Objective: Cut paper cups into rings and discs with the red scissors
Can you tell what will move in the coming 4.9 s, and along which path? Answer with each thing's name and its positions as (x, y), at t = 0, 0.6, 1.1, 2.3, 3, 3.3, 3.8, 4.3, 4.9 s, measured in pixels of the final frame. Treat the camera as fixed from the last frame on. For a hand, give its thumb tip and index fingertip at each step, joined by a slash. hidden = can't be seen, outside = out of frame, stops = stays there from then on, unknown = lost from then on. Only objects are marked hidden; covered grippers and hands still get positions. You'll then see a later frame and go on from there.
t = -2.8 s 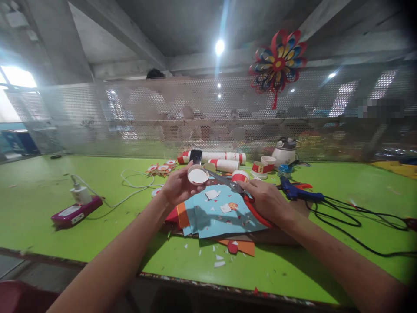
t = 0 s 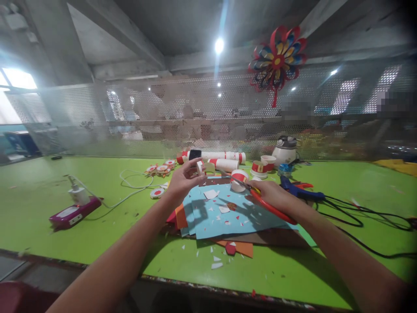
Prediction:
red-handled scissors: (253, 190) (251, 201) (252, 204) (255, 207) stops
white paper cup base disc: (200, 169) (198, 170) (197, 172) (223, 203) (204, 186) (184, 182) (151, 197) (156, 200) (152, 202)
left hand: (207, 180)/(204, 160) (193, 164)/(201, 165) (192, 166)/(202, 167) (221, 199)/(229, 195) (204, 179)/(211, 181) (183, 175)/(189, 175) (159, 183)/(157, 194) (161, 196)/(157, 199) (153, 191)/(147, 187)
right hand: (247, 195)/(243, 189) (249, 205)/(249, 200) (255, 209)/(251, 200) (231, 199)/(234, 210) (231, 197)/(236, 207) (235, 191)/(236, 201) (237, 189)/(239, 200) (244, 181)/(246, 192) (239, 186)/(243, 189)

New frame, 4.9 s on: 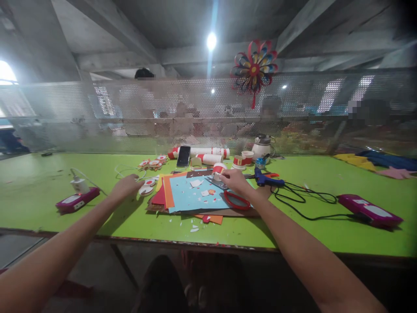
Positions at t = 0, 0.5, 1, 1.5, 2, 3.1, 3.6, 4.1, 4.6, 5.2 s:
red-handled scissors: (227, 193) (227, 193) (227, 193) (227, 191) (227, 186) (205, 177) stops
red and white cup piece with gold emblem: (196, 183) (199, 183) (192, 174) (192, 168) (189, 166) (192, 161) stops
left hand: (146, 182)/(141, 179) (197, 186)/(196, 190) (195, 179)/(191, 180) (192, 170)/(191, 168) (190, 166)/(189, 164) (194, 163)/(195, 159) stops
right hand: (218, 176)/(221, 178) (219, 179)/(222, 186) (229, 185)/(230, 185) (237, 199)/(227, 187) (233, 192)/(228, 189) (204, 179)/(207, 185) stops

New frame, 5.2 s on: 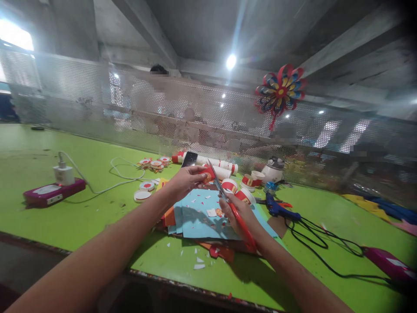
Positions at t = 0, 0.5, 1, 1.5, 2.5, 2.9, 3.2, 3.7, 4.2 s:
right hand: (220, 199)/(218, 205) (219, 201)/(217, 203) (218, 200)/(219, 205) (219, 200)/(218, 205) (218, 201)/(218, 205) (218, 201)/(218, 205) (218, 201)/(217, 202) (217, 201)/(217, 202) (217, 202)/(224, 215)

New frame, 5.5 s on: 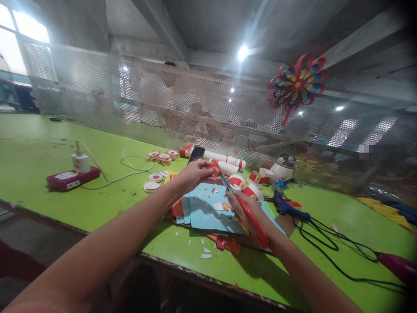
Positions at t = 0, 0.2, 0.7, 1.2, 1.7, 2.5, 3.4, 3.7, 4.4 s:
red-handled scissors: (235, 196) (235, 196) (235, 197) (234, 195) (234, 197) (235, 196) (238, 198) (242, 195) (255, 188)
red and white cup piece with gold emblem: (214, 170) (214, 171) (215, 170) (214, 170) (214, 171) (214, 171) (206, 176) (211, 169) (209, 172)
left hand: (216, 171)/(215, 169) (216, 171)/(215, 169) (216, 171)/(215, 169) (216, 171)/(215, 170) (216, 171)/(214, 170) (217, 172)/(214, 171) (210, 178)/(209, 173) (213, 172)/(210, 168) (213, 173)/(208, 172)
right hand: (227, 195)/(230, 206) (227, 194)/(230, 206) (226, 195)/(227, 204) (227, 194)/(229, 206) (226, 195)/(228, 206) (226, 196)/(228, 207) (227, 195)/(238, 212) (231, 192)/(240, 205) (247, 187)/(244, 184)

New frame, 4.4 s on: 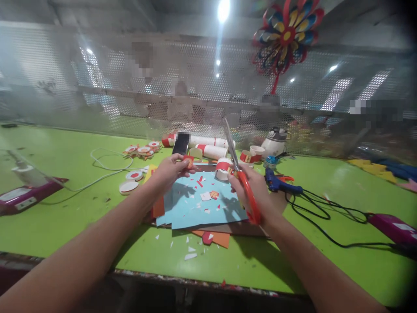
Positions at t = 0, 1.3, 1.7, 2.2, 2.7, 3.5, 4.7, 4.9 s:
red-handled scissors: (240, 173) (236, 174) (235, 174) (227, 185) (225, 184) (220, 186) stops
red and white cup piece with gold emblem: (188, 163) (193, 175) (192, 162) (192, 161) (194, 157) (190, 157) stops
left hand: (193, 162)/(187, 163) (195, 175)/(191, 179) (196, 163)/(193, 166) (195, 161)/(193, 162) (196, 158)/(196, 158) (194, 156)/(193, 159) (198, 157)/(197, 160) (198, 158)/(196, 162)
right hand: (230, 174)/(228, 170) (225, 175)/(224, 175) (226, 177)/(224, 174) (220, 188)/(217, 183) (215, 186)/(215, 183) (213, 187)/(214, 197) (208, 186)/(210, 195) (208, 186)/(212, 197)

